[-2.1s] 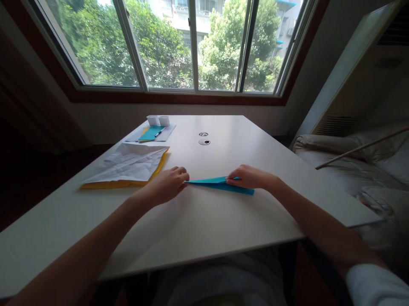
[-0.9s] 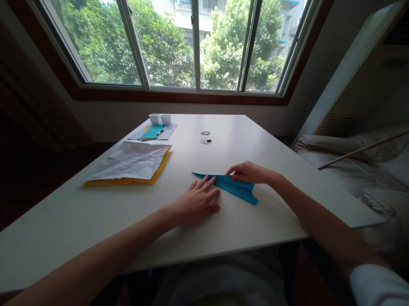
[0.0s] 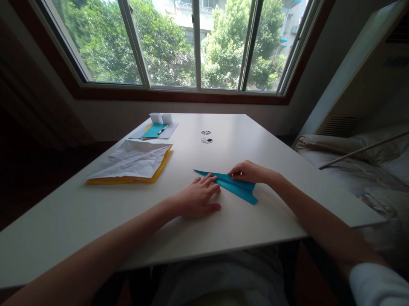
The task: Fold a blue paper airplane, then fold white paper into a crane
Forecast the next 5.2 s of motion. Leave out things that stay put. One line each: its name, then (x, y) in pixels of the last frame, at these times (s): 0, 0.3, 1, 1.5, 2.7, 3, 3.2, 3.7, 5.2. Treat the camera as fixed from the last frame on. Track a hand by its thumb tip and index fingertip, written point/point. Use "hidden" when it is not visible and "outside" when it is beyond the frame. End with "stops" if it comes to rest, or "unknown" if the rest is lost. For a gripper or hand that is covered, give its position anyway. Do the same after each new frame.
left hand: (220, 208)/(220, 194) (217, 197)/(214, 176) (206, 186)/(203, 171) (202, 181)/(200, 170) (215, 207)/(228, 200) (214, 206)/(226, 200) (215, 206)/(227, 200) (215, 207)/(225, 195) (216, 207)/(228, 203)
right hand: (232, 179)/(227, 176) (232, 179)/(227, 176) (233, 179)/(227, 176) (233, 179)/(226, 176) (227, 175)/(220, 170) (224, 178)/(217, 166) (223, 179)/(219, 170) stops

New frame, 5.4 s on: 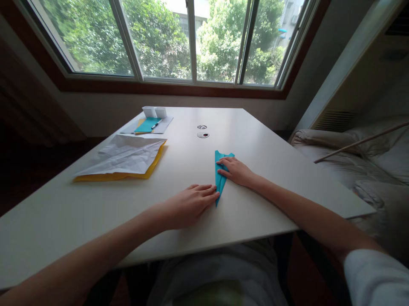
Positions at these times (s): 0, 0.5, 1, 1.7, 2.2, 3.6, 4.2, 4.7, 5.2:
left hand: (209, 205)/(223, 198) (206, 206)/(218, 196) (206, 207)/(219, 197) (197, 213)/(216, 201) (196, 214)/(215, 204) (211, 202)/(213, 200) (211, 201)/(216, 199) (209, 204)/(216, 197) (207, 211)/(216, 197)
right hand: (219, 171)/(217, 164) (220, 170)/(213, 169) (217, 178)/(217, 178) (217, 176)/(216, 176) (217, 176)/(216, 176) (217, 176)/(217, 174) (224, 158)/(225, 156) (228, 159)/(226, 147) (221, 180)/(222, 164)

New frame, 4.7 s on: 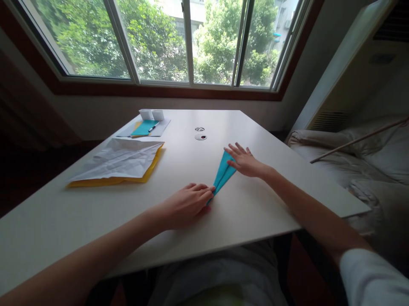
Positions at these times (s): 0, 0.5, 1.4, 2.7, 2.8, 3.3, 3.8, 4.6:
blue paper airplane: (223, 173) (222, 176) (213, 173) (221, 171) (220, 174) (210, 170) (212, 169) (208, 167)
left hand: (209, 208)/(215, 201) (206, 215)/(215, 201) (198, 187)/(196, 181) (197, 184)/(191, 192) (199, 188)/(192, 195) stops
right hand: (227, 161)/(224, 149) (220, 183)/(220, 166) (226, 174)/(226, 165) (229, 161)/(227, 152) (229, 161)/(227, 151) (209, 204)/(199, 182) unknown

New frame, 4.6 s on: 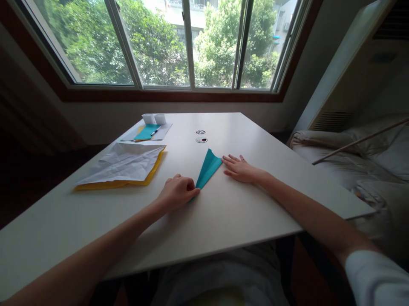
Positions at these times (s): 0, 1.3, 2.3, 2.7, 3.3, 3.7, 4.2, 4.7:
left hand: (200, 189)/(192, 194) (195, 202)/(193, 206) (190, 190)/(193, 193) (198, 187)/(204, 184) (199, 194)/(208, 187) (197, 201)/(207, 187) (196, 207)/(206, 186) (196, 206)/(207, 187)
right hand: (223, 172)/(220, 160) (219, 180)/(211, 175) (220, 180)/(211, 175) (219, 181)/(211, 175) (219, 181)/(213, 175) (220, 181)/(212, 175) (222, 179)/(217, 175) (220, 176)/(214, 176)

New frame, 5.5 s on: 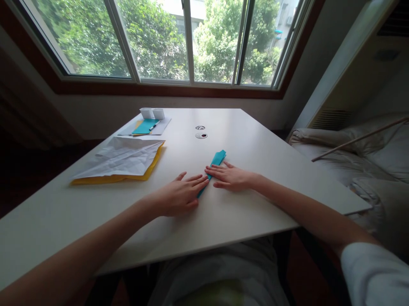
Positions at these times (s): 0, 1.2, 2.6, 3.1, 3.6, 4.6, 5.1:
left hand: (194, 200)/(211, 183) (204, 182)/(213, 172) (178, 214)/(209, 211) (199, 193)/(203, 190) (188, 175)/(192, 172) (184, 174)/(187, 177) (203, 177)/(205, 179)
right hand: (213, 187)/(204, 172) (218, 169)/(211, 159) (217, 172)/(210, 161) (217, 172)/(214, 158) (225, 172)/(218, 165) (228, 170)/(228, 170) (213, 176)/(214, 176)

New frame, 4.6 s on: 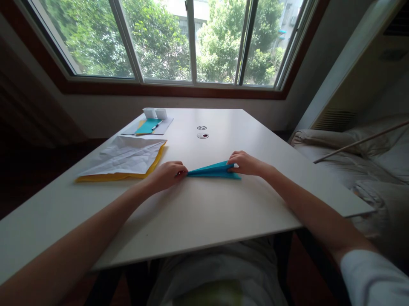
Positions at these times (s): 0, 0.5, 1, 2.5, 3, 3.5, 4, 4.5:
blue paper airplane: (215, 171) (212, 177) (210, 179) (214, 155) (210, 155) (205, 146) (216, 151) (220, 151)
left hand: (185, 173)/(188, 176) (203, 177)/(206, 179) (192, 179)/(197, 183) (188, 160)/(192, 167) (181, 158)/(182, 159) (179, 152)/(182, 156) (188, 161)/(186, 162) (185, 161)/(181, 157)
right hand: (229, 170)/(228, 170) (214, 176)/(215, 176) (214, 176)/(213, 177) (233, 156)/(230, 155) (229, 159)/(226, 157) (225, 149)/(229, 154) (228, 150)/(229, 152) (236, 153)/(240, 152)

